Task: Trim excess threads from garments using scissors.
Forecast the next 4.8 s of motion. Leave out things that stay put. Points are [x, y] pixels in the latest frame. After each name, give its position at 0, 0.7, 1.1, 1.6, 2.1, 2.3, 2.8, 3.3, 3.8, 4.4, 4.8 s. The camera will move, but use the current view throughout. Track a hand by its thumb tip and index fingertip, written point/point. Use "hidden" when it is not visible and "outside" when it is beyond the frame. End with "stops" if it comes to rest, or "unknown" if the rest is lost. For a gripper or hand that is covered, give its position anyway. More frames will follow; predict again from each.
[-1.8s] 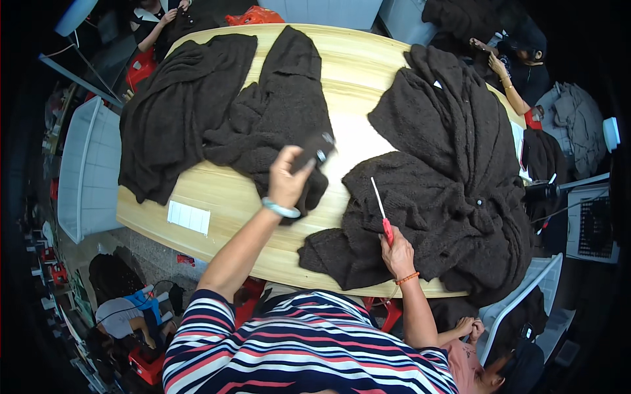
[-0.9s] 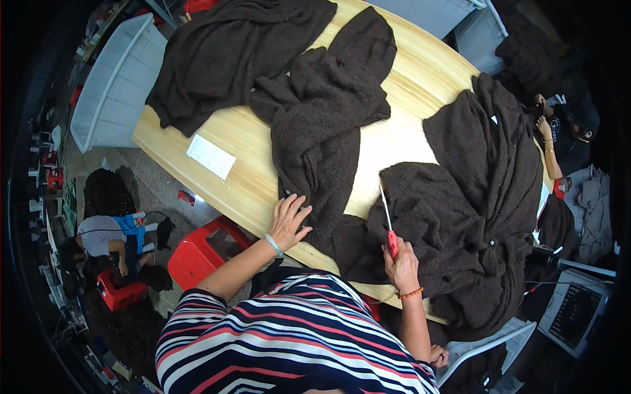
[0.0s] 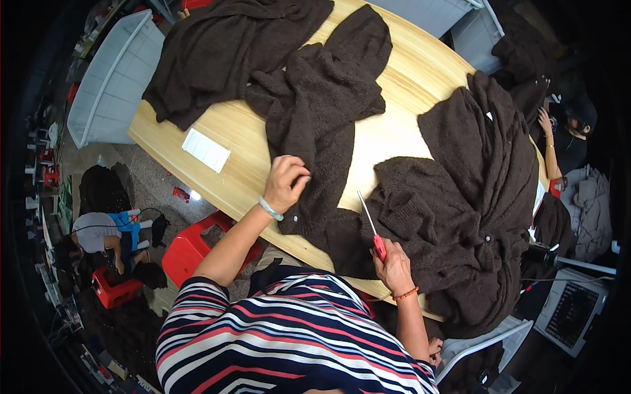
red-handled tool with metal tip: [377, 238] [359, 201] [353, 218] [353, 225] [353, 231] [351, 223] [342, 215] [359, 217] [359, 217] [359, 211] [359, 220]
dark brown knit cardigan: [317, 113] [327, 107] [328, 103] [331, 112] [329, 111] [327, 107] [329, 108] [328, 107] [334, 104] [332, 108] [330, 103]
left hand: [304, 176]/[305, 171] [333, 155]/[339, 131] [332, 161]/[339, 137] [332, 190]/[338, 169] [322, 155]/[317, 136] [319, 145]/[315, 135] [317, 171]/[321, 155] [321, 188]/[327, 169] [321, 140]/[321, 135] [318, 151]/[315, 135] [323, 176]/[327, 166]
right hand: [374, 252]/[379, 242] [358, 219]/[368, 219] [355, 234]/[365, 231] [357, 242]/[367, 239] [354, 245]/[364, 239] [353, 239]/[362, 234] [346, 231]/[357, 230] [358, 237]/[368, 234] [360, 234]/[369, 234] [359, 227]/[369, 226] [361, 237]/[370, 234]

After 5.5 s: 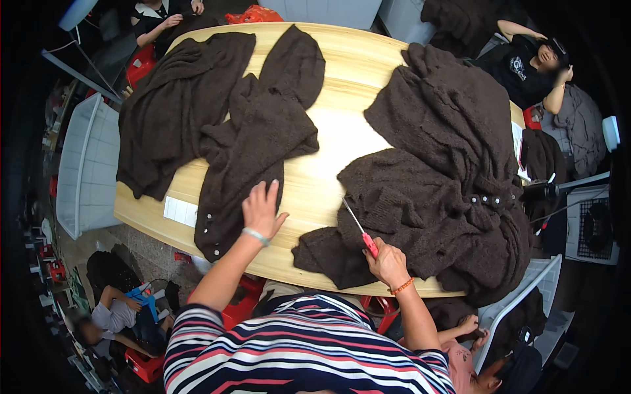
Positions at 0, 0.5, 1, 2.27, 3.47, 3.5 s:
red-handled tool with metal tip: [365, 235] [381, 240] [361, 230] [315, 228] [344, 226] [340, 227]
dark brown knit cardigan: [261, 138] [290, 137] [287, 143] [270, 141] stops
left hand: [281, 212]/[274, 181] [276, 156]/[284, 130] [264, 185]/[244, 162] [278, 185]/[278, 182] [293, 162]/[291, 161] [291, 162]/[291, 162]
right hand: [366, 251]/[374, 249] [379, 254]/[387, 253] [361, 244]/[370, 243] [325, 242]/[334, 240] [349, 243]/[357, 239] [347, 243]/[355, 239]

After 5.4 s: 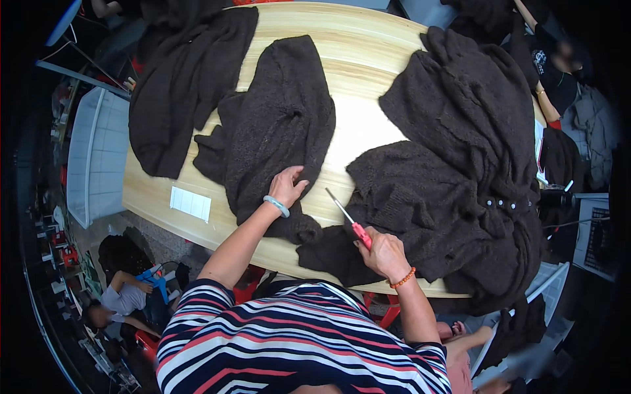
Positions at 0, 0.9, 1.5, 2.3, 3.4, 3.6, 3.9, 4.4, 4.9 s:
red-handled tool with metal tip: [355, 226] [350, 243] [353, 219] [358, 217] [351, 233] [349, 236] [400, 265] [461, 297] [497, 315]
dark brown knit cardigan: [276, 138] [277, 138] [276, 136] [276, 139] [285, 133] [307, 158] [374, 181] [572, 239] [502, 253]
left hand: [308, 179]/[302, 165] [301, 180]/[290, 172] [314, 166]/[311, 162] [293, 196]/[289, 189] [272, 200]/[270, 181] [314, 244]/[327, 199] [418, 323]/[478, 260] [563, 303]/[575, 291] [439, 248]/[464, 219]
right hand: [358, 241]/[366, 237] [356, 259]/[364, 254] [358, 236]/[366, 235] [361, 233]/[368, 231] [361, 250]/[366, 245] [363, 252]/[366, 242] [469, 249]/[478, 244] [563, 300]/[565, 301] [494, 310]/[497, 307]

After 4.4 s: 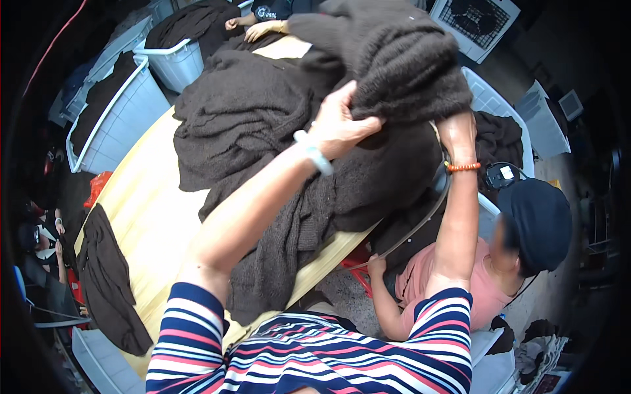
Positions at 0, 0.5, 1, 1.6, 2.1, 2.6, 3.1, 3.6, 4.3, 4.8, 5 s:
red-handled tool with metal tip: [324, 248] [405, 207] [300, 249] [237, 287] [260, 283] [224, 256] [257, 277] [235, 293] [220, 272] [181, 258] [172, 238]
dark brown knit cardigan: [394, 64] [379, 158] stops
dark brown knit cardigan: [281, 236] [263, 219] [191, 257] [159, 268] [175, 267] [175, 265] [179, 268] [184, 272] [163, 275] [170, 267] [169, 264]
left hand: [380, 124]/[383, 91] [293, 232]/[280, 196] [187, 277]/[192, 258] [214, 263]/[202, 244] [234, 271]/[227, 254] [243, 274]/[236, 254] unknown
right hand: [430, 107]/[442, 100] [392, 210]/[398, 202] [301, 260]/[299, 245] [241, 297]/[241, 286] [265, 293]/[266, 284] [233, 264]/[240, 261] [263, 287]/[267, 280] [241, 300]/[240, 291] [228, 287]/[225, 276] [187, 272]/[188, 262] [178, 256]/[181, 245]

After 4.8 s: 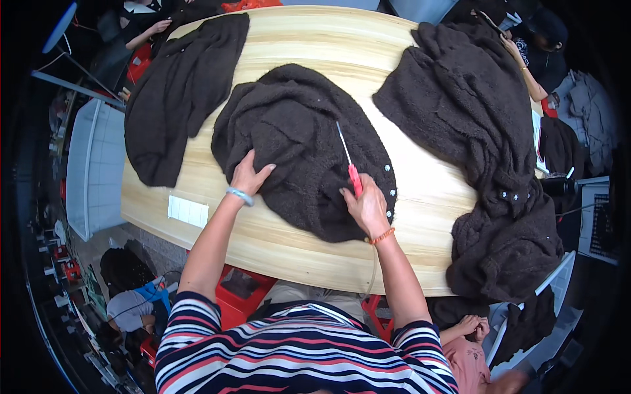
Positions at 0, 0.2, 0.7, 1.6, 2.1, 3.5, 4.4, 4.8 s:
red-handled tool with metal tip: [352, 169] [355, 136] [362, 132] [345, 233] [295, 248] [329, 274] [324, 260] [330, 269]
dark brown knit cardigan: [304, 150] [305, 146] [298, 139] [333, 149] [308, 167] [305, 165] [311, 169] [316, 169]
left hand: [269, 162]/[255, 147] [240, 127]/[237, 125] [233, 75]/[231, 71] [270, 96]/[258, 90] [246, 153]/[241, 144] [305, 254]/[305, 232] [310, 270]/[310, 249] [310, 266]/[311, 246]
right hand: [345, 190]/[355, 181] [342, 159]/[355, 152] [355, 154]/[363, 145] [358, 248]/[356, 238] [310, 259]/[309, 253] [333, 283]/[344, 278] [331, 272]/[340, 266] [335, 281]/[345, 273]

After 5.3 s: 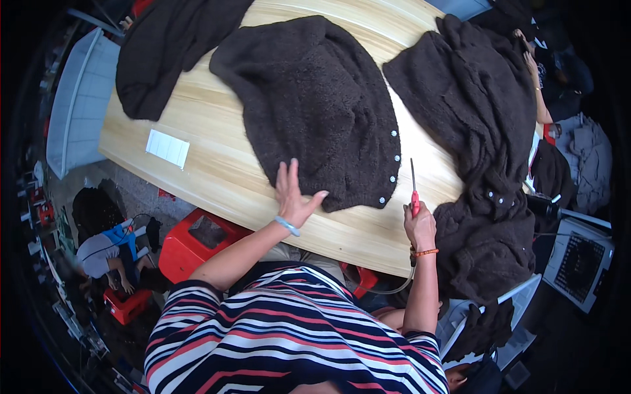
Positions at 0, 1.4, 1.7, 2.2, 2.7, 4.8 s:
red-handled tool with metal tip: [415, 196] [322, 215] [318, 220] [397, 201] [361, 220] [557, 164]
dark brown knit cardigan: [315, 113] [308, 118] [307, 119] [310, 115] [308, 100] [540, 108]
left hand: [323, 193]/[292, 160] [322, 228]/[319, 199] [320, 230]/[319, 200] [334, 216]/[308, 180] [363, 185]/[326, 164] [485, 115]/[502, 105]
right hand: [405, 206]/[412, 207] [331, 228]/[340, 222] [327, 232]/[335, 225] [387, 214]/[395, 211] [361, 233]/[369, 224] [548, 163]/[543, 169]

